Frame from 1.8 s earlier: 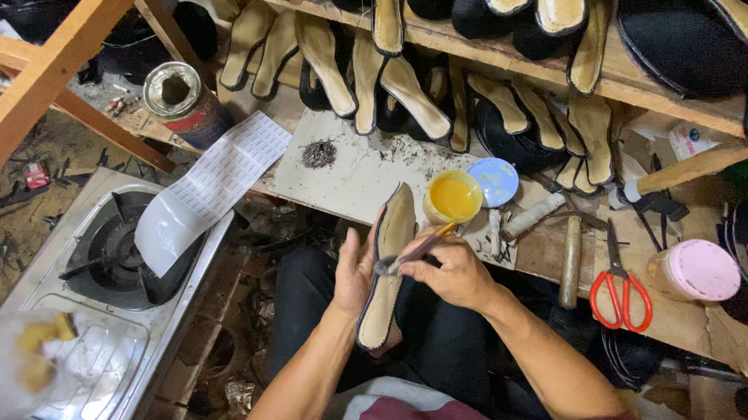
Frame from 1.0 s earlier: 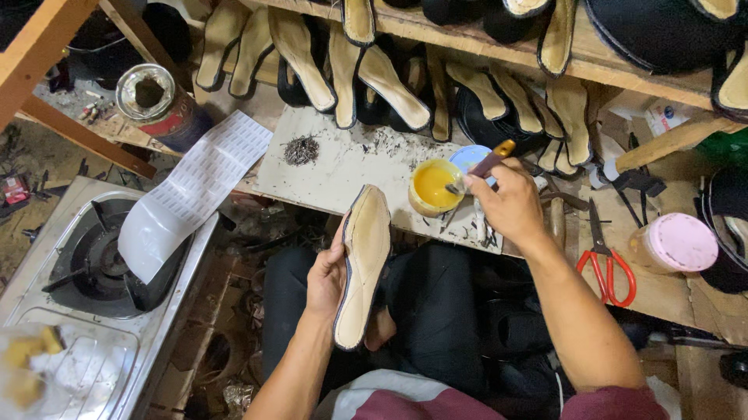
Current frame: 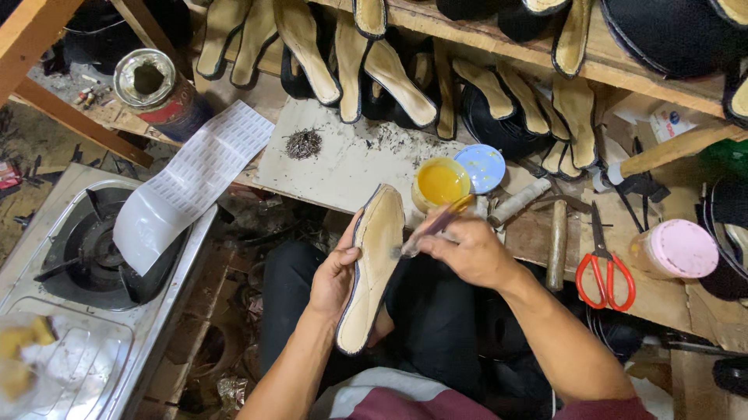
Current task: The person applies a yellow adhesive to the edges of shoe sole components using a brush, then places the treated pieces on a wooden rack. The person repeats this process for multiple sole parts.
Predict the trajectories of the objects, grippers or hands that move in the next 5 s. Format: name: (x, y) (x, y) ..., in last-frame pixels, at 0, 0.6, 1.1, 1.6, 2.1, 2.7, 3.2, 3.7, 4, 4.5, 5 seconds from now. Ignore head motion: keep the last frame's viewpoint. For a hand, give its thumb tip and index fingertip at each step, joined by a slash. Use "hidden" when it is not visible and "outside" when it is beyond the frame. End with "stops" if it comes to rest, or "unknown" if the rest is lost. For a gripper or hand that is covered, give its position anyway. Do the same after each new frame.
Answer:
glue brush with purple and yellow handle: (430, 229) (394, 255) (461, 164) (490, 170) (409, 215) (394, 283) (474, 174) (482, 179) (442, 203) (413, 223) (431, 219)
tan insole with black edging: (370, 268) (361, 261) (340, 257) (329, 246) (359, 224) (344, 221) (325, 231) (349, 231) (368, 235) (361, 231) (376, 236)
left hand: (353, 253)/(369, 212) (344, 245)/(360, 202) (314, 233)/(335, 207) (307, 231)/(313, 194) (337, 214)/(345, 169) (322, 207)/(323, 171) (297, 213)/(314, 185) (322, 215)/(337, 182) (345, 219)/(359, 185) (335, 218)/(348, 184) (354, 227)/(352, 186)
right hand: (422, 239)/(420, 232) (391, 265)/(388, 253) (450, 173)/(452, 175) (472, 182)/(468, 180) (384, 230)/(387, 216) (375, 296)/(374, 278) (459, 183)/(464, 177) (466, 198)/(464, 192) (420, 217)/(418, 208) (398, 238)/(394, 232) (415, 233)/(410, 222)

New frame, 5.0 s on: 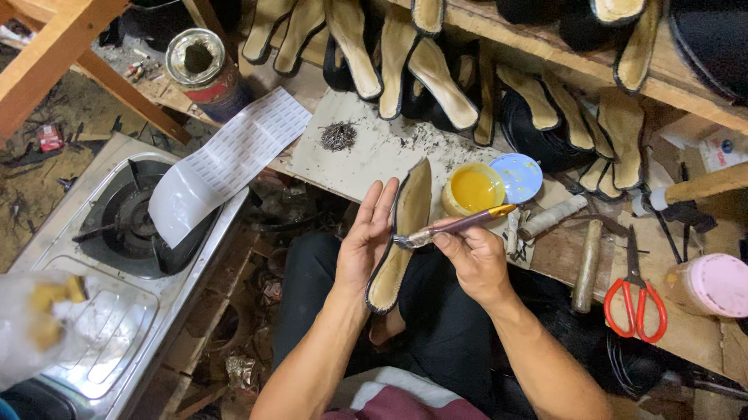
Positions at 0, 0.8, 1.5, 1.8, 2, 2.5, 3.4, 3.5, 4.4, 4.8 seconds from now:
glue brush with purple and yellow handle: (458, 225) (449, 253) (464, 253) (477, 262) (520, 244) (420, 253) (455, 274) (469, 276) outside outside
tan insole with black edging: (401, 236) (389, 221) (397, 234) (395, 250) (390, 254) (381, 252) (400, 202) (394, 202) (679, 143) outside
left hand: (380, 225)/(381, 183) (371, 219)/(377, 174) (377, 235)/(384, 191) (374, 253)/(390, 203) (372, 255)/(386, 211) (367, 248)/(377, 208) (391, 209)/(368, 161) (392, 215)/(381, 169) (310, 211)/(307, 230) (326, 223)/(333, 220)
right hand: (440, 238)/(436, 226) (426, 264)/(421, 254) (441, 253)/(444, 242) (449, 251)/(458, 236) (479, 234)/(486, 221) (411, 257)/(420, 246) (427, 286)/(456, 248) (440, 286)/(467, 251) (744, 289)/outside outside

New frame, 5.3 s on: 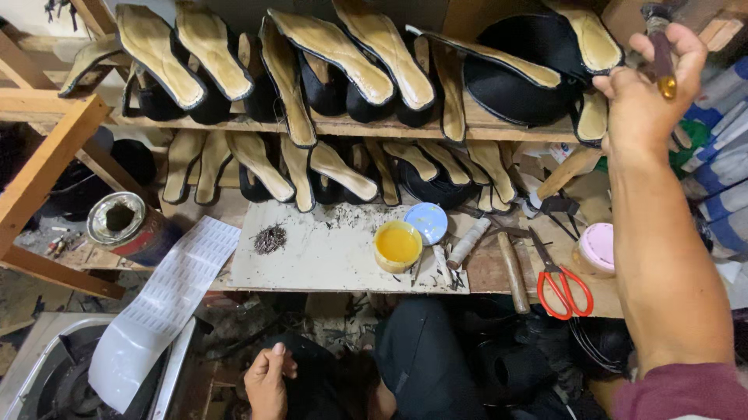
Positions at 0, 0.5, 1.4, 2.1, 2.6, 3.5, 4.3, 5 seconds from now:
glue brush with purple and yellow handle: (662, 52) (578, 145) (461, 275) (414, 340) (413, 362) (505, 310) (535, 215) (494, 119)
tan insole with black edging: (584, 29) (589, 29) (359, 237) (213, 243) (189, 216) (446, 221) (498, 151) (478, 91)
left hand: (280, 326)/(292, 342) (279, 328)/(294, 318) (380, 312)/(365, 266) (261, 305)/(232, 277) (237, 300)/(214, 267) (439, 284)/(434, 251) (347, 311)/(348, 292) (331, 331)/(334, 315)
right hand: (618, 61)/(678, 3) (608, 70)/(625, 33) (434, 288)/(454, 252) (401, 338)/(402, 312) (394, 361)/(390, 341) (476, 316)/(497, 285) (518, 230)/(527, 198) (486, 154)/(480, 119)

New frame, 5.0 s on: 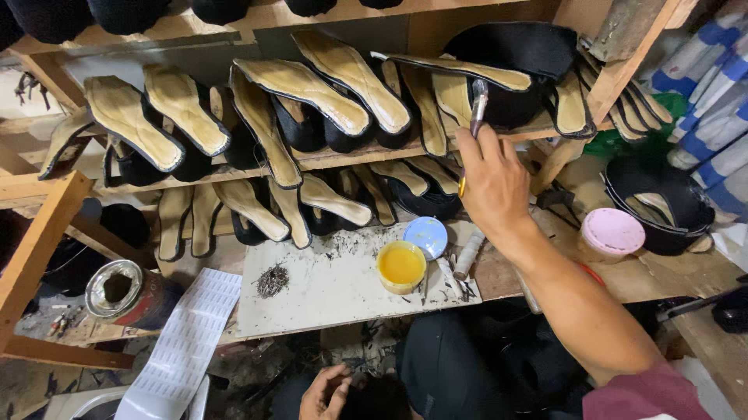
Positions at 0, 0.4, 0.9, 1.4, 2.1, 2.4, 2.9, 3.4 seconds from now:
glue brush with purple and yellow handle: (475, 126) (468, 128) (479, 193) (421, 361) (371, 348) (395, 323) (415, 336) (409, 360)
left hand: (351, 363)/(350, 346) (350, 371)/(351, 352) (341, 364)/(344, 345) (377, 397)/(400, 375) (405, 366)/(428, 398) (345, 381)/(379, 356) (325, 380)/(309, 364) (241, 363)/(232, 352)
right hand: (473, 162)/(461, 129) (466, 157)/(455, 127) (470, 201)/(463, 187) (408, 378)/(405, 347) (401, 392)/(359, 329) (394, 357)/(377, 310) (407, 348)/(399, 334) (406, 366)/(392, 359)

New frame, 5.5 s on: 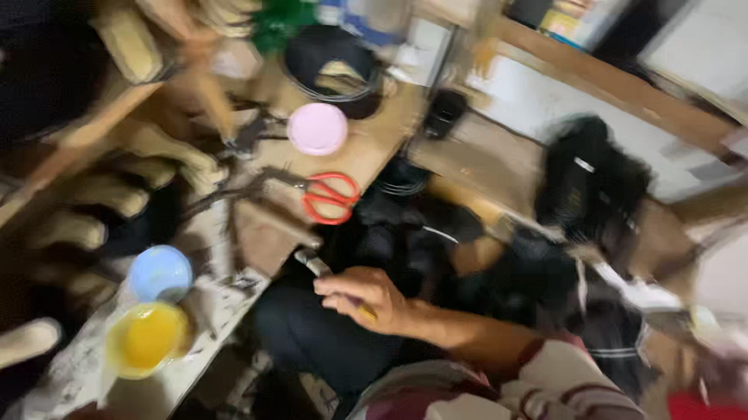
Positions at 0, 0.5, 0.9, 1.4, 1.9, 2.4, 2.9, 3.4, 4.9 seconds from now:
glue brush with purple and yellow handle: (334, 283) (513, 178) (518, 179) (524, 164) (486, 218) (277, 340) (213, 394) (179, 367) (171, 272)
stack of tan and black insoles: hidden (574, 157) (574, 157) (569, 149) (404, 248) outside outside outside outside
smaller stack of tan and black insoles: hidden (589, 166) (589, 166) (582, 154) (402, 250) outside outside outside outside
right hand: (333, 305)/(323, 284) (510, 215)/(502, 178) (523, 209)/(510, 181) (515, 189)/(514, 164) (481, 249)/(462, 218) (291, 367)/(255, 352) outside (204, 375)/(163, 383) (174, 292)/(180, 276)

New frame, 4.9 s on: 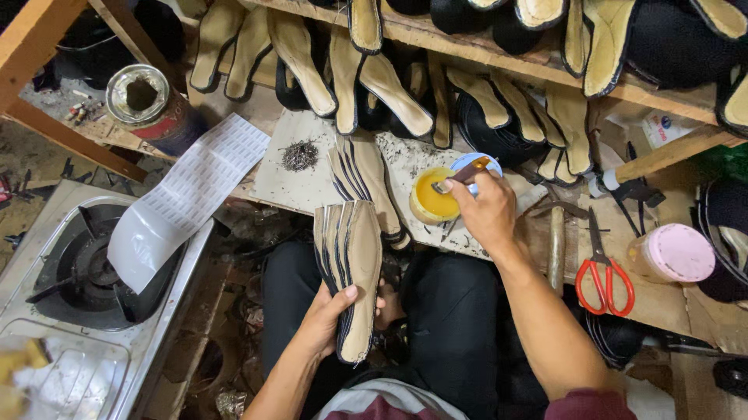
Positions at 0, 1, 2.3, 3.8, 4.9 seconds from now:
glue brush with purple and yellow handle: (463, 175) (449, 208) (475, 205) (427, 262) (393, 303)
stack of tan and black insoles: (351, 278) (378, 282) (325, 242) (362, 253) (330, 220)
left hand: (354, 287)/(363, 269) (374, 294)/(390, 278) (325, 255)/(353, 243) (352, 267)/(372, 250) (347, 231)/(336, 206)
right hand: (447, 184)/(460, 182) (417, 223)/(430, 209) (448, 220)/(453, 214) (418, 281)/(416, 268) (382, 308)/(381, 293)

